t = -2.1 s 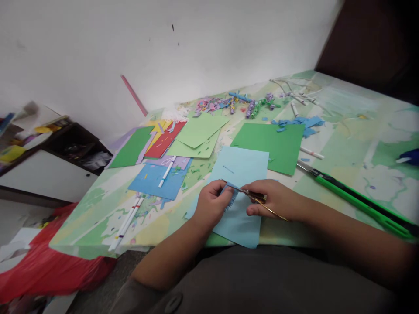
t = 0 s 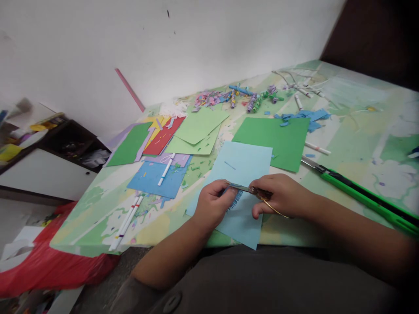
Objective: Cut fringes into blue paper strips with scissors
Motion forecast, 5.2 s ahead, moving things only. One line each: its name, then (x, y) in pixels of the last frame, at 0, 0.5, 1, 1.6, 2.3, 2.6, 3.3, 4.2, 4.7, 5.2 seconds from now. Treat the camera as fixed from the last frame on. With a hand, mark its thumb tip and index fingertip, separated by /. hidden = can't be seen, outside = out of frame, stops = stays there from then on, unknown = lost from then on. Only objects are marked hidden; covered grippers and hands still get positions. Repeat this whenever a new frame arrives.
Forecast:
gold-handled scissors: (255, 192) (256, 193) (256, 195) (256, 195) (257, 188) (272, 176) (261, 155) (265, 159) (269, 161) (270, 163)
small fringed blue paper strip: (236, 196) (233, 193) (234, 195) (234, 195) (233, 192) (225, 177) (236, 161) (235, 161) (238, 164) (241, 168)
left hand: (236, 188)/(234, 199) (236, 187)/(235, 200) (237, 190)/(235, 202) (238, 191)/(238, 203) (236, 186)/(238, 194) (230, 173)/(226, 170) (240, 157)/(236, 155) (236, 157)/(230, 157) (238, 160)/(230, 161) (242, 167)/(236, 167)
right hand: (251, 218)/(258, 200) (254, 224)/(244, 194) (254, 227)/(245, 197) (255, 225)/(248, 197) (252, 216)/(252, 191) (258, 184)/(260, 180) (244, 167)/(247, 156) (250, 169)/(249, 153) (251, 170)/(252, 153) (251, 173)/(260, 148)

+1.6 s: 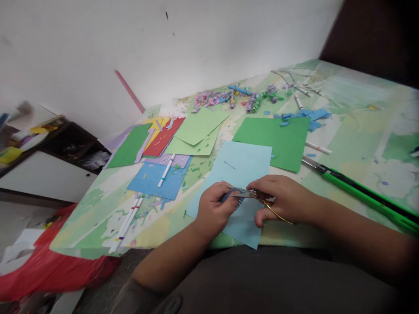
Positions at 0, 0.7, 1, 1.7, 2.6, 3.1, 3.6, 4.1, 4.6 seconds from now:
gold-handled scissors: (257, 195) (258, 189) (273, 176) (262, 155) (265, 159) (270, 161) (271, 163) (272, 157) (269, 162)
small fringed blue paper strip: (235, 196) (234, 193) (225, 177) (236, 161) (235, 161) (238, 164) (241, 168) (240, 179) (242, 188)
left hand: (239, 192)/(238, 204) (236, 187)/(238, 195) (230, 173)/(227, 171) (240, 157)/(236, 156) (236, 158)/(231, 157) (239, 160)/(230, 162) (243, 167)/(236, 168) (242, 173)/(234, 176) (244, 183)/(235, 184)
right hand: (256, 227)/(249, 198) (253, 217)/(253, 191) (259, 184)/(261, 181) (244, 167)/(247, 156) (250, 169)/(250, 153) (252, 171)/(253, 153) (251, 174)/(261, 148) (250, 169)/(262, 151) (257, 173)/(265, 160)

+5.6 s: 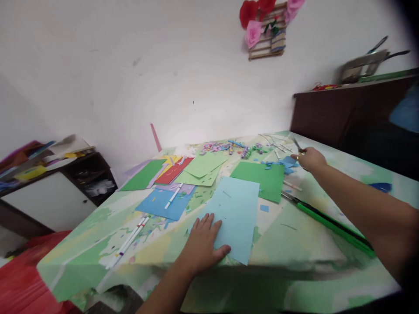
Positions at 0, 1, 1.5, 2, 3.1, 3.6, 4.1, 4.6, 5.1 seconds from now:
gold-handled scissors: (301, 150) (263, 188) (250, 195) (253, 191) (318, 157) (277, 164) (290, 169) (267, 204) (260, 212)
pale blue paper sheet: (230, 215) (230, 215) (231, 217) (231, 220) (279, 167) (259, 186) (262, 192) (244, 242) (243, 241)
left hand: (228, 251)/(221, 225) (209, 213)/(206, 209) (226, 197)/(220, 190) (222, 186)/(220, 184) (176, 196)/(179, 196) (164, 209)/(162, 212) (183, 214)/(177, 210) (182, 210)/(184, 213) (172, 214)/(174, 213)
right hand: (296, 156)/(300, 155) (256, 195)/(261, 191) (246, 204)/(252, 198) (248, 195)/(252, 190) (301, 155)/(305, 153) (268, 170)/(272, 170) (279, 173)/(282, 170) (265, 210)/(266, 206) (258, 221)/(260, 214)

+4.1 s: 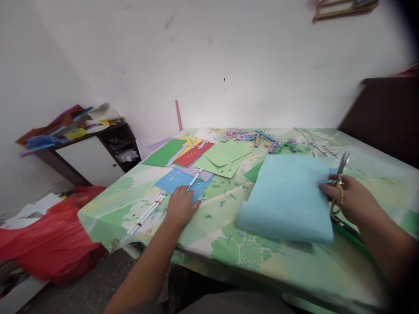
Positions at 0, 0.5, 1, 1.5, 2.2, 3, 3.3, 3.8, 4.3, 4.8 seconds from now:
gold-handled scissors: (339, 179) (293, 212) (283, 218) (282, 217) (283, 216) (284, 218) (286, 214) (300, 207) (273, 200) (268, 215)
pale blue paper sheet: (290, 197) (258, 242) (260, 238) (261, 233) (252, 245) stops
blue paper sheet: (178, 182) (178, 182) (178, 181) (181, 179) (187, 180) (190, 186) (187, 165) (209, 179) (228, 207) (235, 259)
left hand: (198, 199)/(193, 193) (197, 195)/(199, 197) (188, 196)/(189, 195) (189, 185)/(190, 184) (201, 186)/(200, 189) (192, 205)/(193, 202) (141, 152)/(138, 147) (167, 167)/(169, 167) (188, 177)/(185, 174) (189, 196)/(186, 192)
right hand: (321, 181)/(324, 178) (290, 218)/(291, 213) (279, 228)/(282, 220) (278, 224)/(283, 219) (279, 222)/(284, 222) (282, 226)/(285, 226) (283, 222)/(286, 221) (287, 207)/(294, 214) (256, 204)/(263, 202) (265, 219)/(265, 210)

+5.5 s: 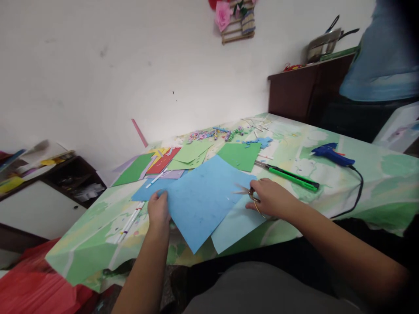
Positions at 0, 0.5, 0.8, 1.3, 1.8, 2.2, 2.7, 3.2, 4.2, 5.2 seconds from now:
gold-handled scissors: (251, 194) (246, 203) (244, 202) (244, 202) (243, 202) (243, 201) (243, 200) (244, 200) (232, 190) (234, 189)
blue paper sheet: (206, 199) (170, 144) (154, 120) (165, 157) stops
blue paper sheet: (147, 189) (147, 189) (147, 189) (147, 189) (147, 189) (160, 184) (165, 182) (167, 176) (169, 188) (173, 179)
right hand: (248, 207)/(251, 195) (246, 212)/(247, 205) (244, 212)/(244, 203) (244, 213)/(244, 202) (243, 212)/(244, 202) (243, 211)/(242, 201) (243, 211)/(242, 200) (242, 209)/(240, 197) (231, 198)/(231, 189) (232, 196)/(232, 188)

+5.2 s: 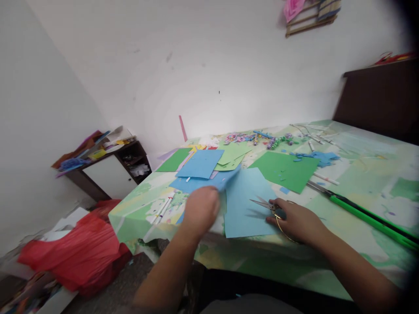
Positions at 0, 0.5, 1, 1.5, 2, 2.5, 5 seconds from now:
gold-handled scissors: (273, 208) (297, 187) (283, 206) (354, 258) (367, 292) (399, 299) outside
blue paper sheet: (215, 186) (223, 189) (231, 192) (239, 196) (263, 176) (274, 179) (308, 227)
right hand: (270, 217)/(271, 207) (280, 187)/(286, 190) (266, 213)/(268, 206) (318, 243)/(324, 238) (345, 290)/(333, 274) (380, 272)/(350, 262) (379, 302)/(369, 311)

